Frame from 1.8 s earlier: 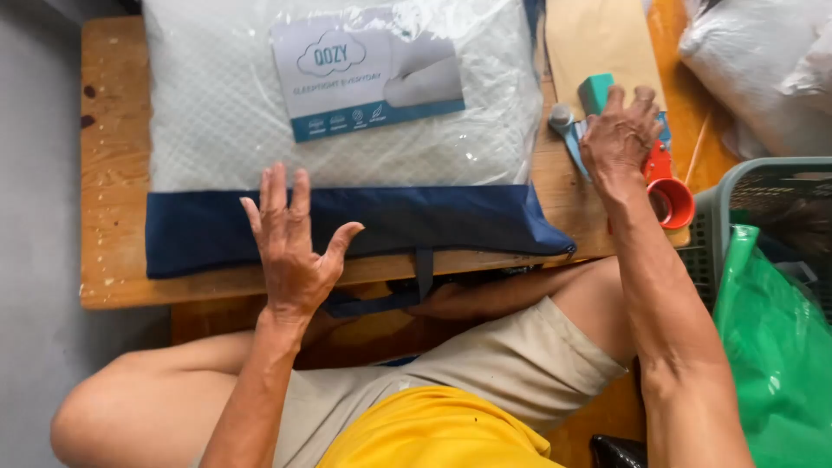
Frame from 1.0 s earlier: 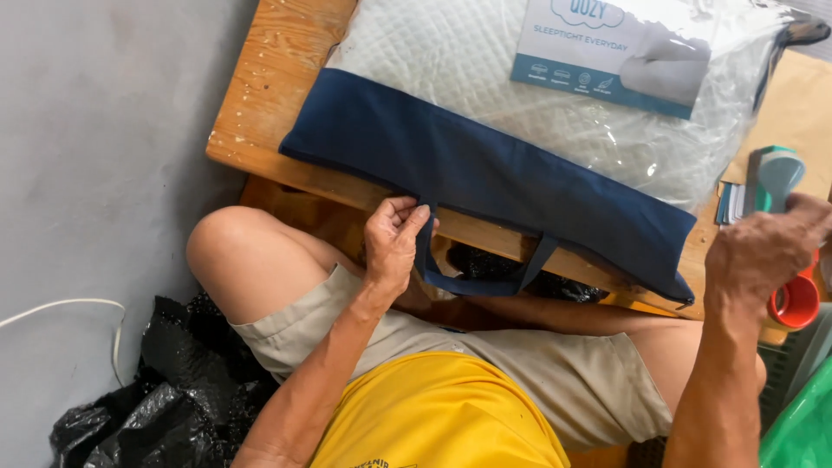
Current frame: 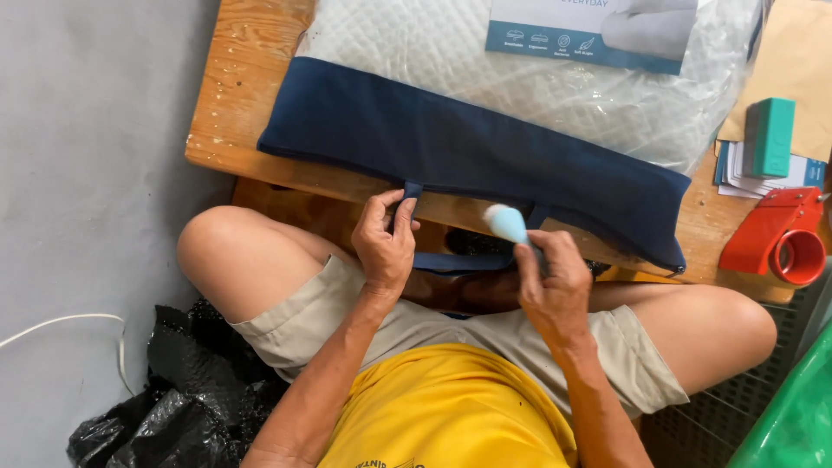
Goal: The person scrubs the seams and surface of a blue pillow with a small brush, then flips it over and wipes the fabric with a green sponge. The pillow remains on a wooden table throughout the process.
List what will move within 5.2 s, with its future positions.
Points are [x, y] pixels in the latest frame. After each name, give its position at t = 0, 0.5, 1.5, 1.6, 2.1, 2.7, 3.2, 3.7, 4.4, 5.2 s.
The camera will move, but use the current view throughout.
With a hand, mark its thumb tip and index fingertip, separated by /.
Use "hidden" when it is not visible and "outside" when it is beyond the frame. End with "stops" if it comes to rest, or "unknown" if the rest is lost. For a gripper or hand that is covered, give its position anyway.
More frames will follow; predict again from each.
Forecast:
white pillow in clear and navy carry bag: [507, 72] [512, 74] [516, 72] [519, 66] [529, 60] [550, 70] [576, 64] [553, 68] [540, 64] [543, 44]
small light blue brush: [511, 226] [419, 224] [442, 288] [450, 248] [515, 276] [546, 279] [550, 252] [559, 286] [629, 207] [692, 123]
left hand: [410, 199]/[404, 193] [418, 225]/[400, 197] [408, 252]/[431, 219] [422, 245]/[445, 202] [460, 228]/[464, 170] [500, 245]/[498, 177] [466, 268]/[419, 205] [437, 291]/[424, 244] [458, 314]/[459, 269] outside
right hand: [523, 242]/[523, 236] [440, 231]/[427, 215] [470, 293]/[446, 278] [482, 266]/[460, 239] [549, 298]/[528, 264] [567, 307]/[568, 274] [557, 269]/[560, 241] [571, 316]/[584, 283] [634, 234]/[651, 207] [692, 152]/[714, 121]

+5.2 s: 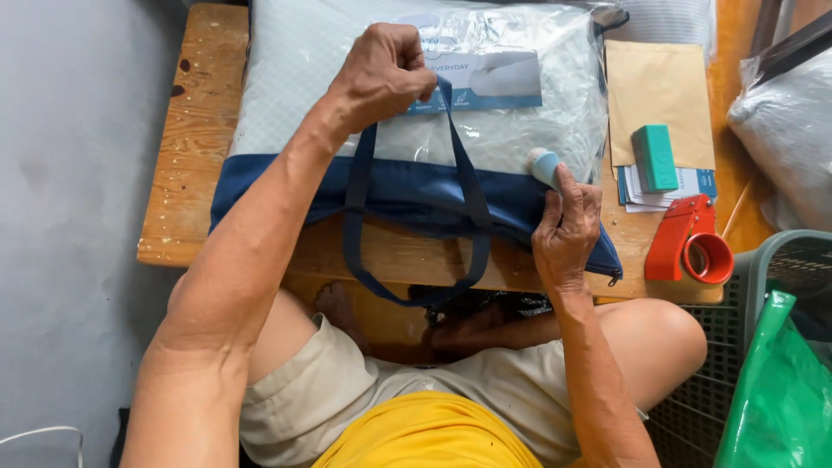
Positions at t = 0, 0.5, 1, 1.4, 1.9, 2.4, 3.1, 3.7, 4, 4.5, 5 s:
white pillow in clear and navy carry bag: [422, 124] [420, 111] [410, 116] [406, 119] [411, 123] [414, 122] [404, 111] [400, 98] [417, 100] [408, 104] [404, 106]
small light blue brush: [549, 169] [497, 142] [477, 187] [451, 148] [483, 235] [413, 216] [434, 133] [540, 192] [570, 203] [488, 152] [493, 91]
left hand: [428, 78]/[414, 82] [432, 76]/[425, 87] [420, 77]/[429, 74] [419, 77]/[421, 75] [416, 77]/[423, 73] [418, 78]/[420, 73] [406, 68]/[412, 71] [442, 210]/[465, 224] [488, 102]/[524, 143] outside/[528, 102] [491, 78]/[501, 71]
right hand: [557, 192]/[562, 166] [519, 158]/[508, 132] [494, 174]/[475, 178] [469, 144]/[455, 151] [516, 232]/[484, 233] [453, 221]/[421, 206] [459, 144]/[444, 125] [548, 228]/[569, 191] [577, 238]/[594, 205] [495, 188]/[506, 152] [502, 114]/[505, 88]

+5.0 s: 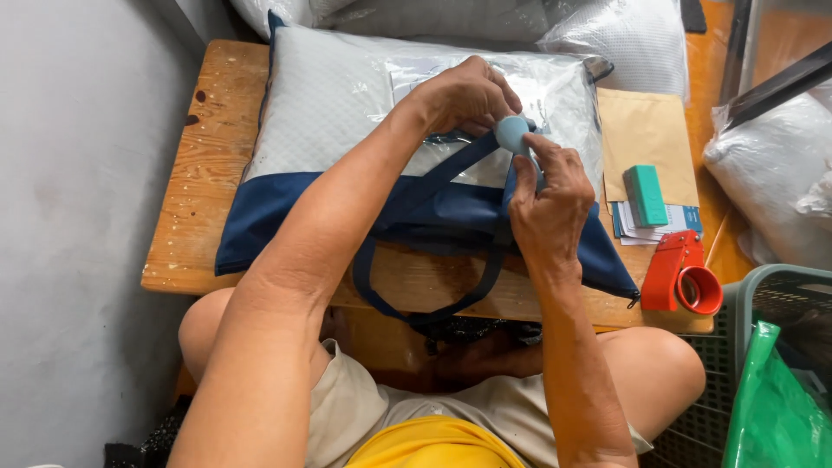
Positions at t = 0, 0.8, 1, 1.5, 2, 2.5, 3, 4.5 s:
white pillow in clear and navy carry bag: [426, 146] [432, 153] [431, 154] [423, 144] [433, 143] [435, 152] [408, 135] [429, 152]
small light blue brush: [515, 137] [377, 247] [442, 177] [474, 147] [345, 325] [626, 219] [387, 320] [342, 290]
left hand: [510, 124]/[518, 117] [504, 124]/[510, 117] [501, 124]/[511, 116] [499, 126]/[508, 118] [506, 125]/[512, 121] [429, 280]/[396, 260] [324, 128]/[299, 127] [304, 295]/[311, 302]
right hand: [523, 157]/[526, 135] [388, 255]/[376, 239] [454, 195]/[451, 175] [492, 163]/[483, 147] [356, 335]/[345, 319] [605, 218]/[613, 219] [381, 337]/[386, 299] [351, 303]/[347, 288]

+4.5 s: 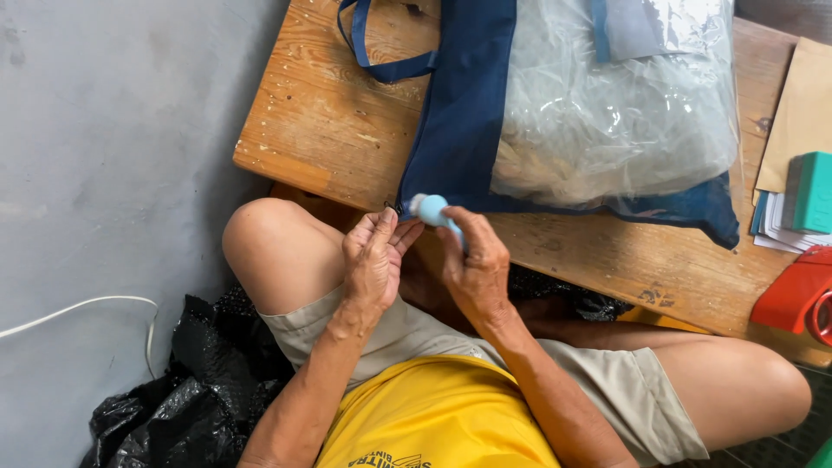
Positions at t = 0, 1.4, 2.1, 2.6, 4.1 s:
white pillow in clear and navy carry bag: [585, 72] [580, 95] [581, 97] [573, 95] [570, 105]
small light blue brush: [437, 212] [537, 204] [527, 246] [560, 113] [602, 237]
left hand: [391, 208]/[396, 217] [399, 198]/[394, 211] [438, 195]/[426, 206] [416, 198]/[409, 209] [494, 206]/[483, 210]
right hand: [442, 228]/[444, 211] [540, 216]/[546, 201] [535, 264]/[541, 243] [517, 158]/[585, 111] [601, 254]/[616, 230]

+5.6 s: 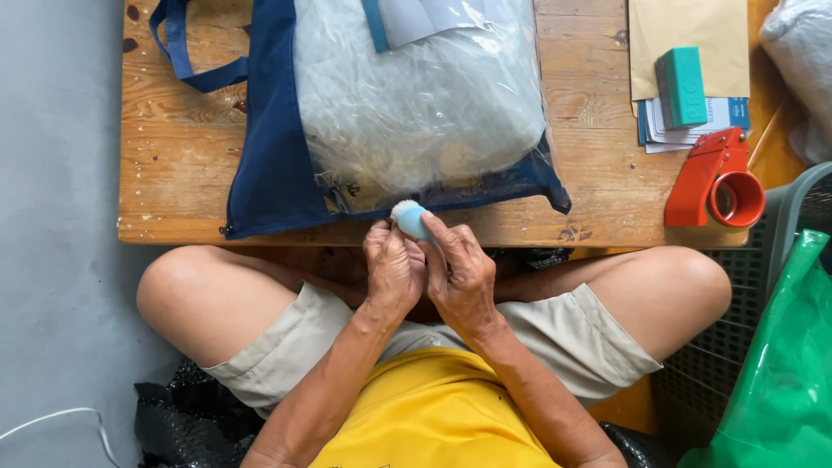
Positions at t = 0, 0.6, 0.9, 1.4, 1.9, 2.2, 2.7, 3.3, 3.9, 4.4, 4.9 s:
white pillow in clear and navy carry bag: [397, 91] [398, 95] [396, 98] [395, 93] [398, 89] [403, 84] [408, 83] [398, 87] [394, 82] [410, 43] [406, 44]
small light blue brush: [416, 222] [483, 209] [482, 211] [473, 220] [514, 220] [552, 220] [573, 227] [611, 230] [592, 221] [649, 177] [628, 134]
left hand: [402, 213]/[405, 219] [404, 203]/[410, 218] [434, 202]/[450, 210] [443, 206]/[450, 222] [486, 204]/[501, 210] [488, 205]/[497, 228] [484, 201]/[503, 222] [525, 216]/[530, 220] [506, 232]/[511, 227] [186, 238]/[235, 202] [165, 144]/[201, 151]
right hand: [423, 241]/[424, 214] [485, 226]/[493, 200] [486, 232]/[496, 204] [473, 238]/[485, 212] [512, 239]/[528, 213] [550, 238]/[569, 217] [565, 244]/[584, 229] [608, 248]/[631, 229] [590, 234]/[604, 218] [622, 191]/[663, 175] [607, 144]/[630, 139]

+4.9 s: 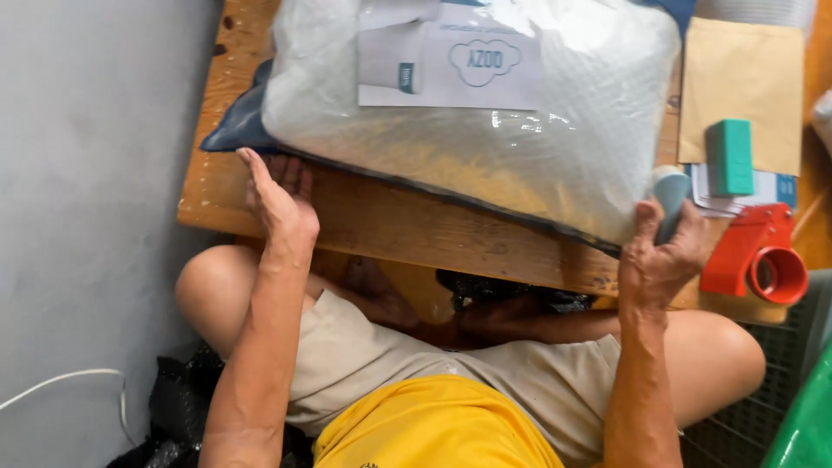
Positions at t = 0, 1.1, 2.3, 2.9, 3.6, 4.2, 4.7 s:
white pillow in clear and navy carry bag: [468, 85] [449, 90] [518, 103] [524, 94] [514, 113] [505, 113] [513, 116]
small light blue brush: [670, 195] [485, 206] [560, 254] [535, 220] [376, 231] [409, 217] [489, 237]
left hand: [239, 145]/[263, 154] [214, 133]/[214, 152] [443, 114]/[397, 76] [366, 165]/[348, 164] [352, 215]/[357, 220] [351, 214]/[355, 219] [386, 214]/[383, 220]
right hand: [647, 201]/[671, 200] [496, 225]/[492, 205] [547, 260]/[571, 244] [525, 231]/[542, 217] [384, 249]/[388, 230] [416, 232]/[419, 223] [493, 253]/[500, 246]

